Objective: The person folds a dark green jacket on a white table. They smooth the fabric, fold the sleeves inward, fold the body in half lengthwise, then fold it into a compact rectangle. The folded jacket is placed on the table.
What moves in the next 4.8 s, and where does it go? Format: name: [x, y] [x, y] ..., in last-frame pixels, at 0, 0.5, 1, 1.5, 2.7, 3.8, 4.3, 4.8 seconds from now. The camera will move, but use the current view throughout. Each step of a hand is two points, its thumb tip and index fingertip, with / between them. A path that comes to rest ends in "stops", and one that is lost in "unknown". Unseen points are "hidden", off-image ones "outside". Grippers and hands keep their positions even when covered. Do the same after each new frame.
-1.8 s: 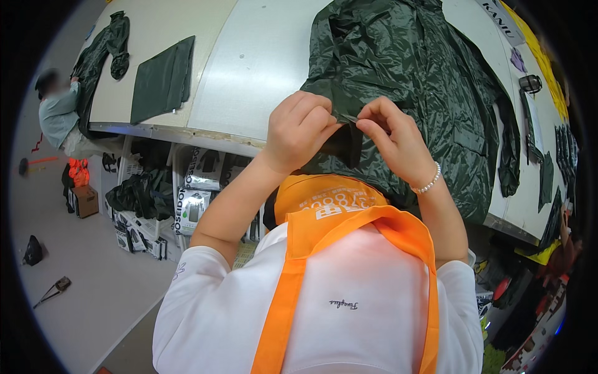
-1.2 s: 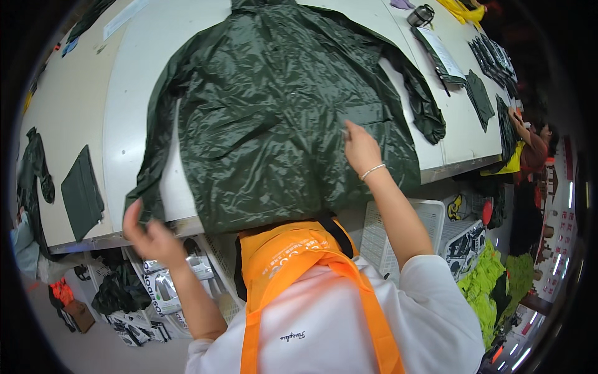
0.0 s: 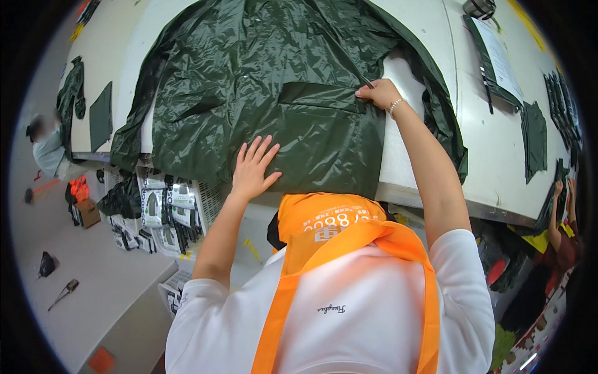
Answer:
dark green jacket: [271, 93] [301, 85] [308, 85] [298, 94] [296, 92] [303, 98] stops
small thread snips: [367, 83] [461, 143] [403, 187] [447, 160] [427, 156] [426, 162] stops
left hand: [278, 174]/[277, 147] [344, 123]/[349, 100] [396, 135]/[399, 141] [363, 152]/[363, 134] [395, 152]/[393, 143] [405, 154]/[403, 147] stops
right hand: [355, 94]/[360, 95] [452, 141]/[459, 134] [390, 174]/[397, 157] [425, 157]/[422, 150] [416, 149]/[421, 144] [414, 161]/[422, 156] stops

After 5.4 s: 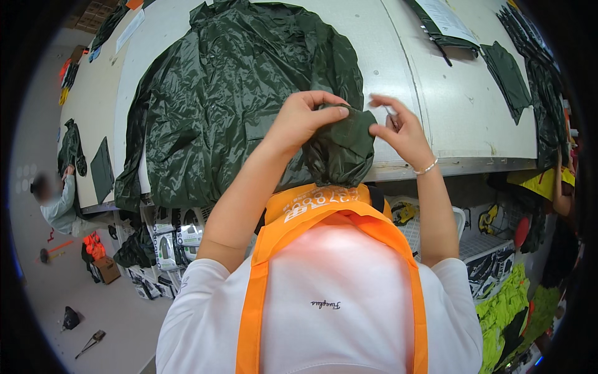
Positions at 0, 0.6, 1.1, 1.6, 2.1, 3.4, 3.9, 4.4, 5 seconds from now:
dark green jacket: [241, 105] [230, 105] [236, 105] [241, 106] [242, 107] [238, 100] [244, 110] [239, 97] [230, 92]
small thread snips: [392, 117] hidden hidden [433, 147] [418, 139] [304, 133] [304, 135] [305, 139] [290, 122]
left hand: [345, 114]/[345, 107] [287, 63]/[285, 61] [351, 115]/[339, 114] [338, 121]/[336, 114] [355, 149]/[354, 145] [230, 136]/[220, 114] [267, 151]/[269, 131] [286, 129]/[287, 128] [278, 121]/[282, 120]
right hand: [369, 130]/[373, 110] [313, 154]/[323, 138] [374, 126]/[392, 119] [413, 135]/[423, 142] [400, 131]/[400, 120] [311, 131]/[300, 106] [307, 156]/[312, 155] [293, 143]/[309, 134] [285, 125]/[293, 119]

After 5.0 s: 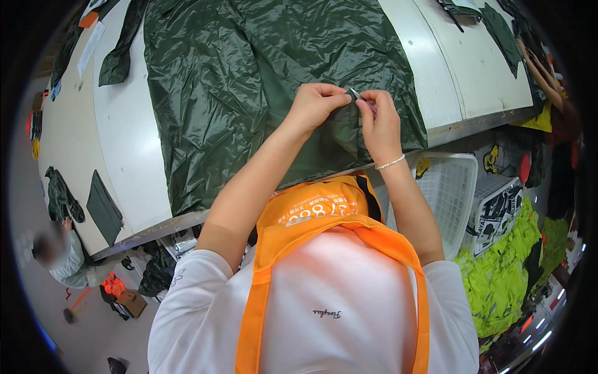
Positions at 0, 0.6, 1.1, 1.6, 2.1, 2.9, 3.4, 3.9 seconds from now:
dark green jacket: [276, 70] [265, 77] [259, 91] [255, 95] [251, 109] [238, 117] [244, 104] [283, 60]
small thread snips: [363, 99] [360, 137] [355, 146] [330, 165] [290, 174] [265, 150] [259, 154] [467, 81]
left hand: [348, 99]/[347, 97] [314, 120]/[313, 114] [260, 173]/[277, 176] [269, 179]/[265, 172] [271, 179]/[269, 173] [246, 173]/[241, 166] [239, 153]/[245, 150] [267, 230]/[262, 232]
right hand: [358, 103]/[365, 96] [356, 127]/[351, 124] [342, 145]/[346, 142] [327, 169]/[329, 159] [291, 178]/[293, 166] [249, 154]/[254, 138] [258, 156]/[262, 138] [461, 86]/[465, 79]

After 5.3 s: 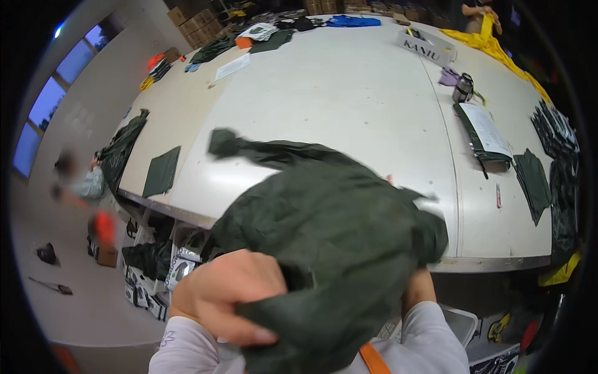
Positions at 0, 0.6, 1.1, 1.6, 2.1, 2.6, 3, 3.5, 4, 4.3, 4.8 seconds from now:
dark green jacket: [327, 243] [362, 368] [231, 191] [273, 180] [267, 177] [284, 162] [272, 162] [254, 178] [245, 193] [276, 188] [298, 193]
left hand: [283, 327]/[283, 309] [234, 330]/[232, 330] [198, 283]/[196, 275] [223, 199]/[212, 186] [207, 146]/[197, 145] [219, 112]/[210, 112] [207, 194]/[198, 181] [199, 184]/[189, 175] [169, 223]/[171, 227] [186, 234]/[196, 242] [177, 241]/[181, 249]
right hand: [377, 202]/[373, 200] [505, 366]/[522, 349] [219, 55]/[225, 32] [341, 153]/[344, 136] [375, 116]/[376, 107] [382, 115]/[384, 115] [354, 184]/[358, 164] [328, 169]/[331, 150] [286, 229]/[288, 208] [286, 228]/[291, 210] [419, 276]/[415, 283]

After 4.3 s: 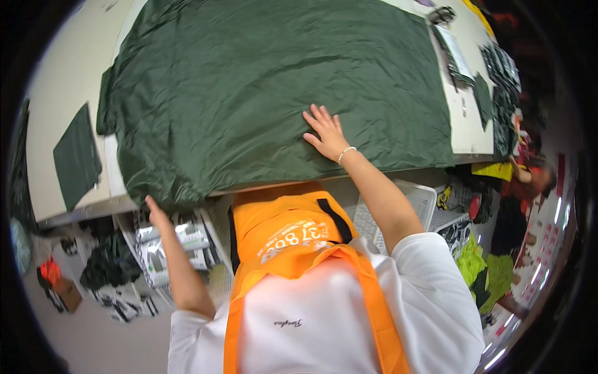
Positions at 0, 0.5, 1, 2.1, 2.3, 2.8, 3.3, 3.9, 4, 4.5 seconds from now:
dark green jacket: [276, 89] [299, 92] [294, 70] [320, 74] [303, 83] [379, 75] [356, 77] [306, 79] [279, 83] [254, 81]
left hand: [147, 198]/[160, 201] [139, 215]/[145, 222] [71, 148]/[86, 142] [101, 167]/[86, 165] [201, 129]/[189, 103] [279, 134]/[294, 108] [279, 131]/[293, 110] [290, 139]/[292, 113] [243, 134]/[241, 111] [113, 166]/[101, 172]
right hand: [309, 135]/[311, 113] [417, 164]/[414, 170] [456, 96]/[452, 104] [439, 141]/[447, 141] [438, 135]/[449, 129] [475, 84]/[476, 76] [458, 102]/[442, 98] [431, 98]/[434, 92] [412, 100]/[414, 91] [228, 214]/[235, 202]

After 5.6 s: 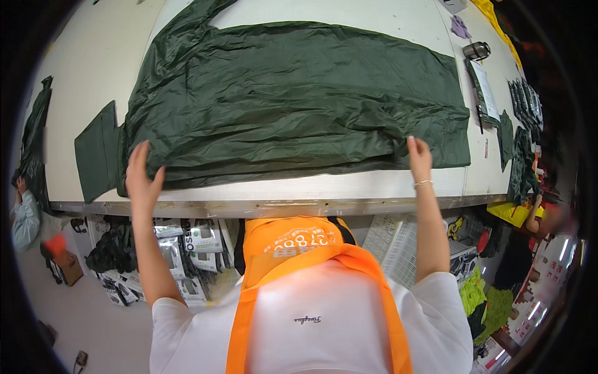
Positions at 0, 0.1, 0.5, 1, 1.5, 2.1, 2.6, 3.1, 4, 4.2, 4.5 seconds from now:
dark green jacket: [299, 103] [306, 101] [315, 97] [290, 95] [305, 98] [308, 138] [301, 140] [296, 151] [299, 149] [304, 149] [308, 150]
left hand: [166, 171]/[151, 144] [218, 150]/[214, 119] [229, 138]/[219, 110] [182, 74]/[163, 63] [174, 49]/[158, 50] [164, 189]/[151, 174] [198, 131]/[197, 119] [259, 109]/[253, 104] [261, 109]/[254, 99] [291, 124]/[287, 98] [314, 155]/[312, 125]
right hand: [411, 136]/[415, 138] [411, 136]/[412, 146] [414, 134]/[421, 121] [396, 69]/[391, 54] [418, 62]/[414, 53] [432, 173]/[432, 158] [364, 107]/[356, 99] [294, 97]/[304, 104] [325, 103]/[324, 103] [343, 117]/[339, 110] [347, 151]/[345, 145]

